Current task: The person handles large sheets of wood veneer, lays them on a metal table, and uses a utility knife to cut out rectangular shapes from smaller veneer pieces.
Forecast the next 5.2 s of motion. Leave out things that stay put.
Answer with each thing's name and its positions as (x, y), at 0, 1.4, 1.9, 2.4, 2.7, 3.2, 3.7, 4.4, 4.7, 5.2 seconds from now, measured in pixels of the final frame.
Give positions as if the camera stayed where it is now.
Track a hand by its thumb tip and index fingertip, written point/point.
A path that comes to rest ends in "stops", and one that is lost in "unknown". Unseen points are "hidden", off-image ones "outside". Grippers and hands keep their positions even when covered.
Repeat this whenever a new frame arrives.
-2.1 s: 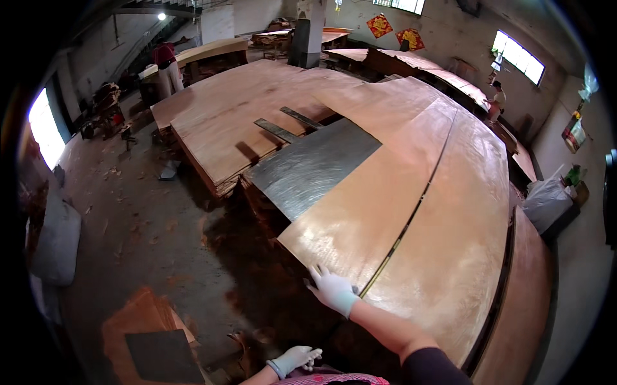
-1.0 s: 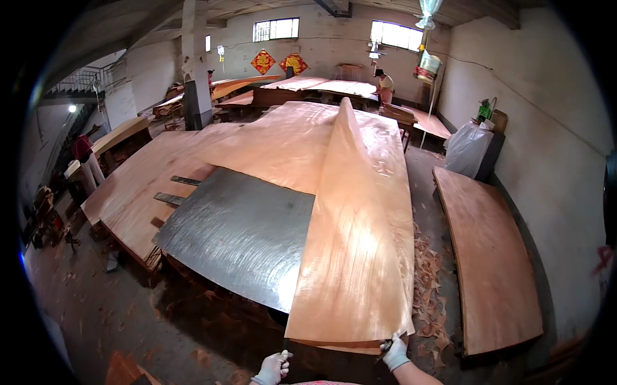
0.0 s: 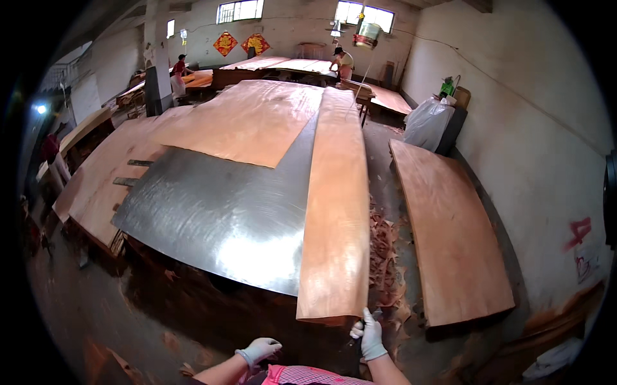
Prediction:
large veneer sheet: (337, 193) (455, 213) (471, 228) (461, 230) (459, 236) (449, 258) (449, 267) (452, 267) (450, 258) (460, 251)
long thin black rod: (354, 339) (529, 290) hidden hidden hidden (506, 312) (505, 317) stops
utility knife: hidden (523, 288) (525, 298) (516, 295) (508, 299) (503, 302) (504, 306) (500, 310) (498, 313) hidden
left hand: (281, 346)/(283, 348) (380, 304)/(383, 298) (421, 318)/(423, 314) (422, 320)/(426, 320) (421, 323)/(422, 322) (421, 328)/(418, 329) (421, 331)/(419, 334) (421, 331)/(417, 336) (463, 319)/(460, 311) (459, 323)/(453, 315)
right hand: (367, 308)/(365, 321) (518, 287)/(516, 293) (520, 298)/(520, 301) (513, 294)/(512, 297) (506, 298)/(505, 301) (502, 301)/(500, 306) (502, 305)/(500, 310) (498, 309)/(495, 313) (498, 311)/(495, 316) (498, 327)/(498, 331)

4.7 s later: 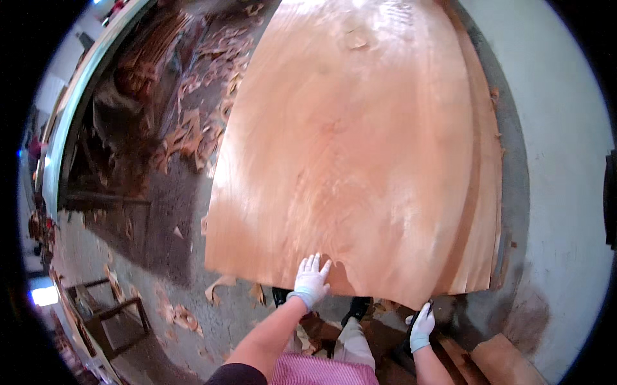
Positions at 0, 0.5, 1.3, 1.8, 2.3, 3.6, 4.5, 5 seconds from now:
large veneer sheet: (342, 130) (368, 117) (377, 129) (383, 137) outside stops
long thin black rod: (410, 327) (429, 316) (509, 181) (442, 155) (464, 159) (167, 59) (69, 89) (73, 66)
utility knife: (430, 304) hidden hidden hidden hidden hidden (90, 154) (111, 55)
right hand: (430, 303)/(421, 305) (427, 322)/(427, 329) (479, 307)/(478, 310) (399, 310)/(399, 317) (418, 334)/(417, 337) (192, 203)/(197, 225) (87, 157)/(93, 158) (109, 61)/(112, 57)

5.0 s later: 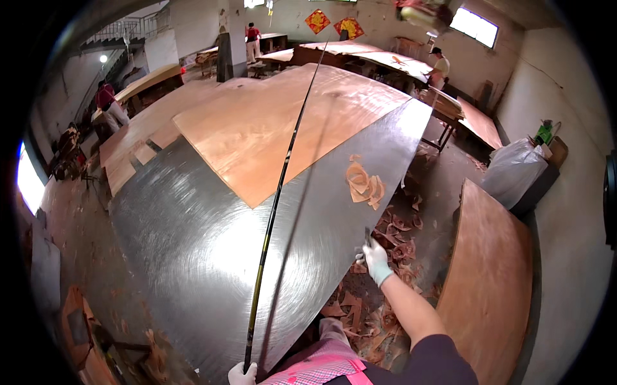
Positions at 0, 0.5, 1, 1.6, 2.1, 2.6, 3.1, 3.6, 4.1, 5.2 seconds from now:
large veneer sheet with knot hole: (284, 120) (284, 120) (284, 120) (284, 120) (284, 120) (284, 120) (284, 120) (273, 120) (275, 121) (310, 191)
long thin black rod: (288, 157) (280, 140) (274, 139) (252, 143) (227, 143) (194, 161) (181, 171) (183, 174) (183, 179) (264, 201)
utility knife: (368, 237) (349, 189) (402, 226) (390, 209) (334, 199) (260, 211) (261, 210) (255, 179) (263, 176) (370, 357)
pile of veneer scraps: (364, 185) (366, 185) (398, 203) (390, 195) hidden hidden hidden hidden hidden hidden
left hand: (256, 364)/(255, 368) (269, 345)/(266, 347) (264, 335)/(263, 341) (258, 346)/(257, 351) (261, 338)/(265, 347) (270, 353)/(275, 360) (273, 353)/(279, 360) (279, 352)/(284, 359) (277, 356)/(283, 362) (242, 363)/(251, 376)
right hand: (366, 247)/(365, 237) (347, 195)/(350, 190) (397, 230)/(397, 228) (385, 217)/(384, 210) (329, 208)/(328, 207) (263, 208)/(261, 195) (263, 208)/(261, 195) (251, 183)/(251, 172) (254, 184)/(254, 182) (367, 367)/(363, 363)

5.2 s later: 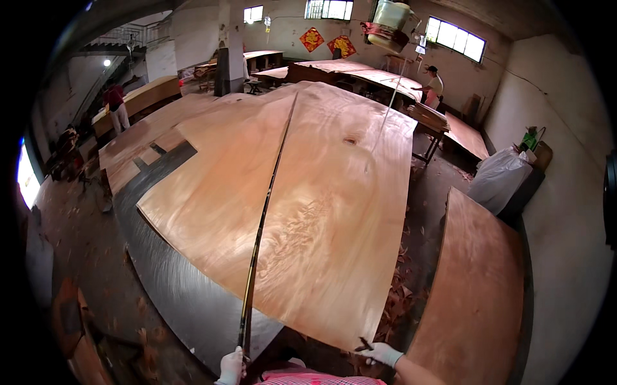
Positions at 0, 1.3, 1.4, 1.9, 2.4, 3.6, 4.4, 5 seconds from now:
large veneer sheet with knot hole: (308, 188) (178, 231) stops
long thin black rod: (269, 193) (185, 297) stops
utility knife: (365, 344) (189, 374) (185, 373) (184, 375) outside (185, 365) (361, 323) (431, 290)
small rectangular veneer piece: (97, 381) (97, 381) (97, 381) (97, 382) (98, 383) (144, 304) (302, 293) (319, 222)
left hand: (241, 347)/(249, 361) outside outside outside unknown
right hand: (363, 354)/(359, 351) (189, 383)/(190, 384) (188, 382)/outside (186, 383)/(187, 384) outside (175, 371)/(176, 355) (351, 326)/(352, 321) (425, 294)/(423, 296)

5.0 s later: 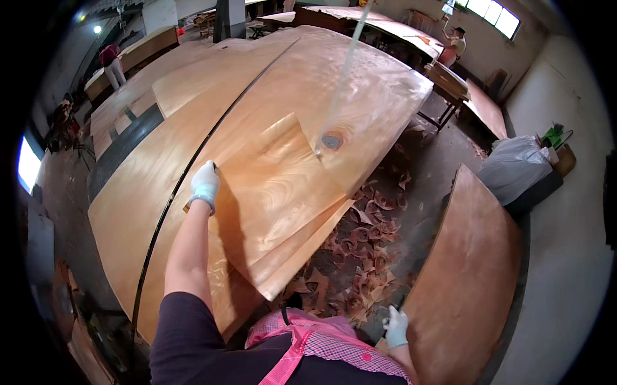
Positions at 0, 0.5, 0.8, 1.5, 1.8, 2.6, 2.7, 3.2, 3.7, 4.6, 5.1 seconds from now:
utility knife: (399, 303) (415, 247) (417, 214) (397, 168) (356, 128) (340, 136) (342, 132) (325, 163) (343, 150) (314, 142) (350, 146)
small rectangular veneer piece: (275, 202) (254, 123) (274, 112) (280, 145) (281, 138) (291, 159) stops
left hand: (215, 170)/(213, 170) (207, 105)/(206, 105) (262, 140)/(263, 134) (281, 176)/(279, 175) (280, 167)/(277, 167) (324, 162)/(306, 162) (321, 164)/(304, 164) (313, 171)/(298, 169) (319, 161)/(300, 167) (320, 164)/(298, 170) (322, 166)/(311, 153)
right hand: (390, 307)/(389, 308) (409, 252)/(408, 253) (412, 220)/(411, 220) (392, 172)/(389, 173) (354, 132)/(351, 141) (341, 141)/(345, 144) (341, 138)/(345, 141) (335, 160)/(319, 156) (353, 138)/(339, 147) (316, 133)/(311, 144) (367, 148)/(347, 140)

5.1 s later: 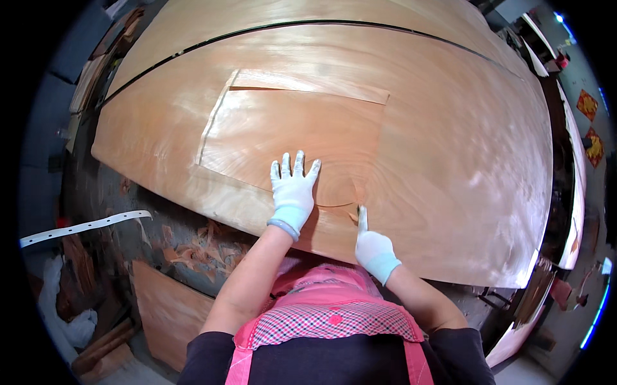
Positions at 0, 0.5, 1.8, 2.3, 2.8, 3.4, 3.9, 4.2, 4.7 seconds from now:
utility knife: (360, 213) (348, 180) (331, 192) (325, 173) (150, 190) (268, 280) (313, 236) (298, 191) (330, 187)
small rectangular veneer piece: (294, 135) (294, 135) (192, 121) (203, 118) stops
long white perforated tape strip: (85, 226) (85, 226) (85, 226) (85, 226) outside (77, 80) (48, 155) stops
short piece of white tape: hidden hidden hidden hidden hidden hidden (289, 239) (279, 207) (282, 182)
left hand: (302, 185)/(317, 161) (306, 182)/(317, 159) (172, 176)/(171, 163) (202, 202)/(194, 192) (185, 230)/(182, 221) (199, 215)/(201, 196) (276, 249)/(280, 248) (272, 216)/(278, 218) (277, 192)/(283, 190)
right hand: (365, 240)/(369, 205) (350, 189)/(344, 167) (338, 190)/(327, 178) (327, 176)/(315, 163) (131, 199)/(141, 195) (247, 273)/(243, 267) (304, 238)/(304, 231) (305, 197)/(300, 186) (319, 189)/(308, 177)

